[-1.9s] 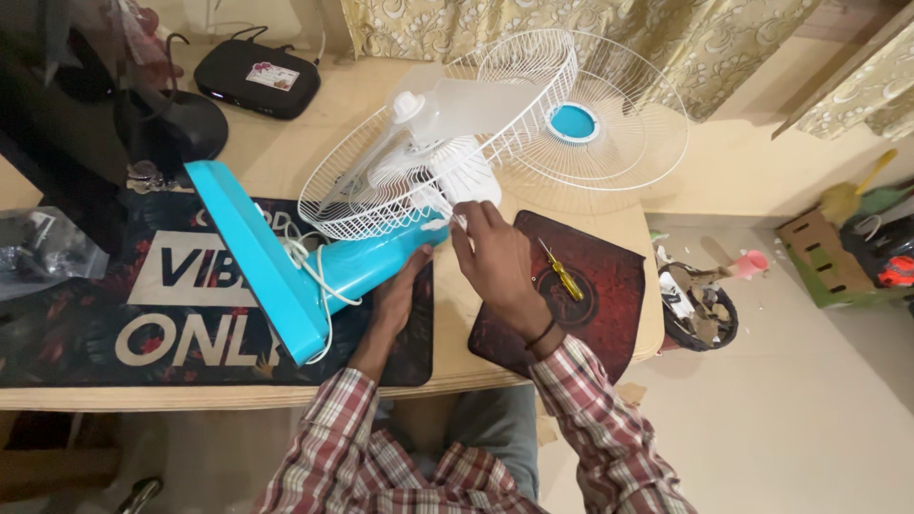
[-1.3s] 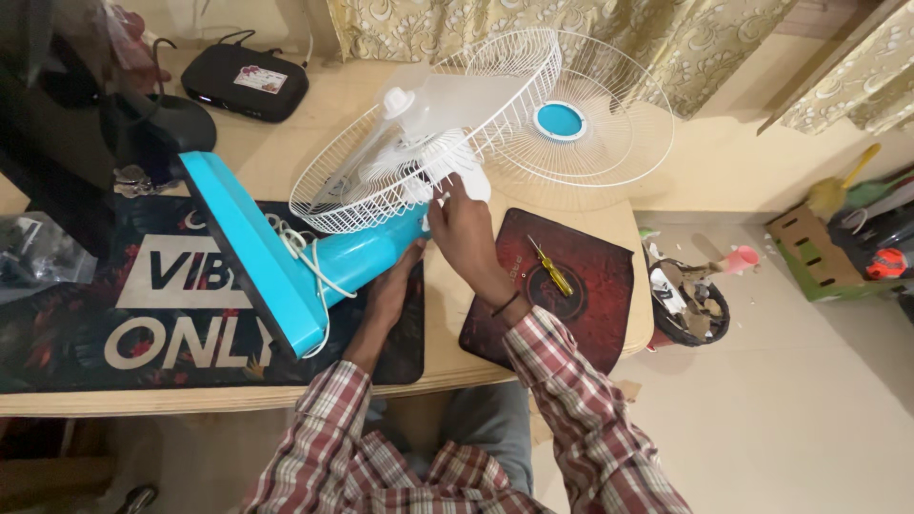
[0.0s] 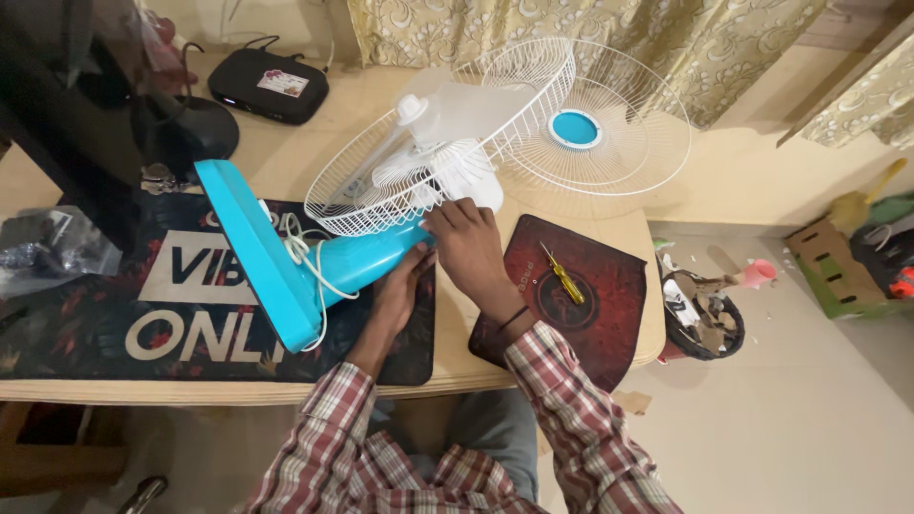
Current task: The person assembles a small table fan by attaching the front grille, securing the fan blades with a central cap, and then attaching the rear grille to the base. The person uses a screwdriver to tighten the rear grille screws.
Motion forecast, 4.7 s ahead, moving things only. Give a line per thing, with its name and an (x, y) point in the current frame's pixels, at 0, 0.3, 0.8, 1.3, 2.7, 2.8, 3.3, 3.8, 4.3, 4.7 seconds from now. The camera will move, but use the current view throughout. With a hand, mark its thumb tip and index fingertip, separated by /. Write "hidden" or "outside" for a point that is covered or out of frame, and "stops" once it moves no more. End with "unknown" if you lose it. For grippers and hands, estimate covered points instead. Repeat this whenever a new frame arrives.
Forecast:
left hand: (420, 248)/(417, 233) (419, 244)/(422, 238) (424, 245)/(428, 237) (416, 245)/(418, 238) (418, 249)/(421, 244) (419, 250)/(422, 245) (423, 249)/(424, 237) (426, 248)/(433, 241) (426, 248)/(432, 246) (423, 248)/(424, 242)
right hand: (430, 233)/(426, 219) (432, 223)/(429, 215) (434, 210)/(441, 191) (454, 233)/(447, 210) (447, 230)/(438, 212) (444, 236)/(426, 219) (433, 206)/(441, 202) (457, 232)/(434, 209) (435, 221)/(450, 225) (455, 225)/(450, 213)

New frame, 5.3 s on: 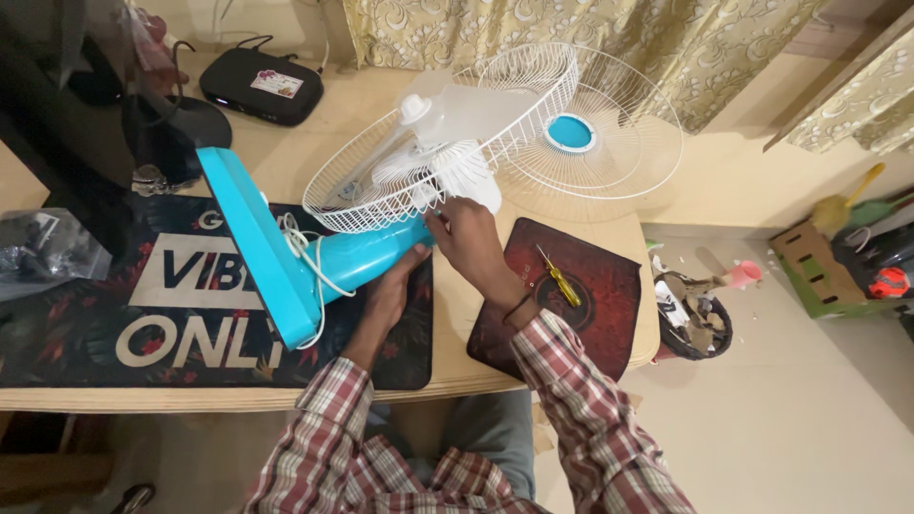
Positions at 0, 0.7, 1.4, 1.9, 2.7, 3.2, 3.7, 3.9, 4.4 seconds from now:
left hand: (421, 250)/(416, 232) (419, 246)/(417, 235) (430, 252)/(433, 243) stops
right hand: (429, 219)/(435, 218) (464, 235)/(465, 230) (441, 212)/(447, 204) (460, 235)/(455, 208) (466, 235)/(441, 213) (439, 209)/(449, 199) (463, 224)/(465, 228) (474, 235)/(452, 210) (444, 220)/(448, 214)

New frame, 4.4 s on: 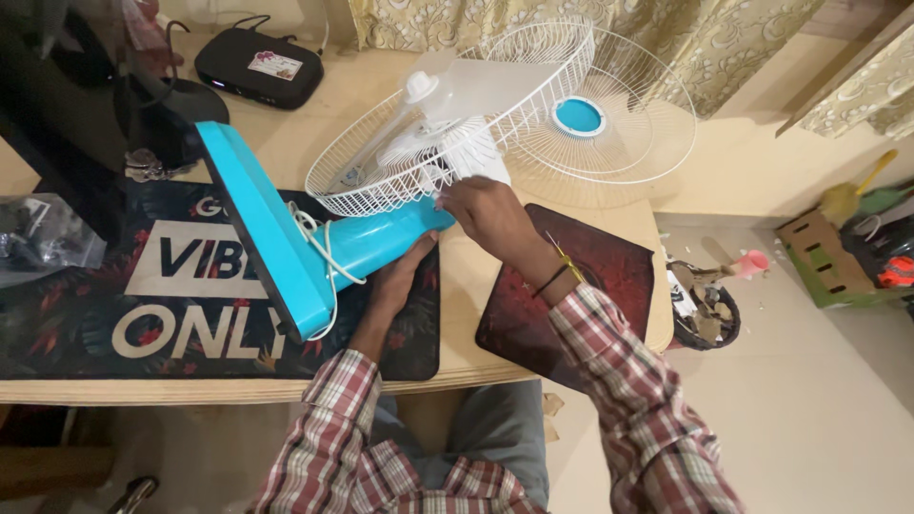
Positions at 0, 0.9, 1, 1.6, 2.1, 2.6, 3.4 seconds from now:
right hand: (445, 205)/(449, 198) (470, 223)/(435, 199) (460, 218)/(439, 194) (451, 199)/(452, 233) (458, 212)/(443, 200) (449, 191)/(460, 215) (449, 206)/(449, 188)

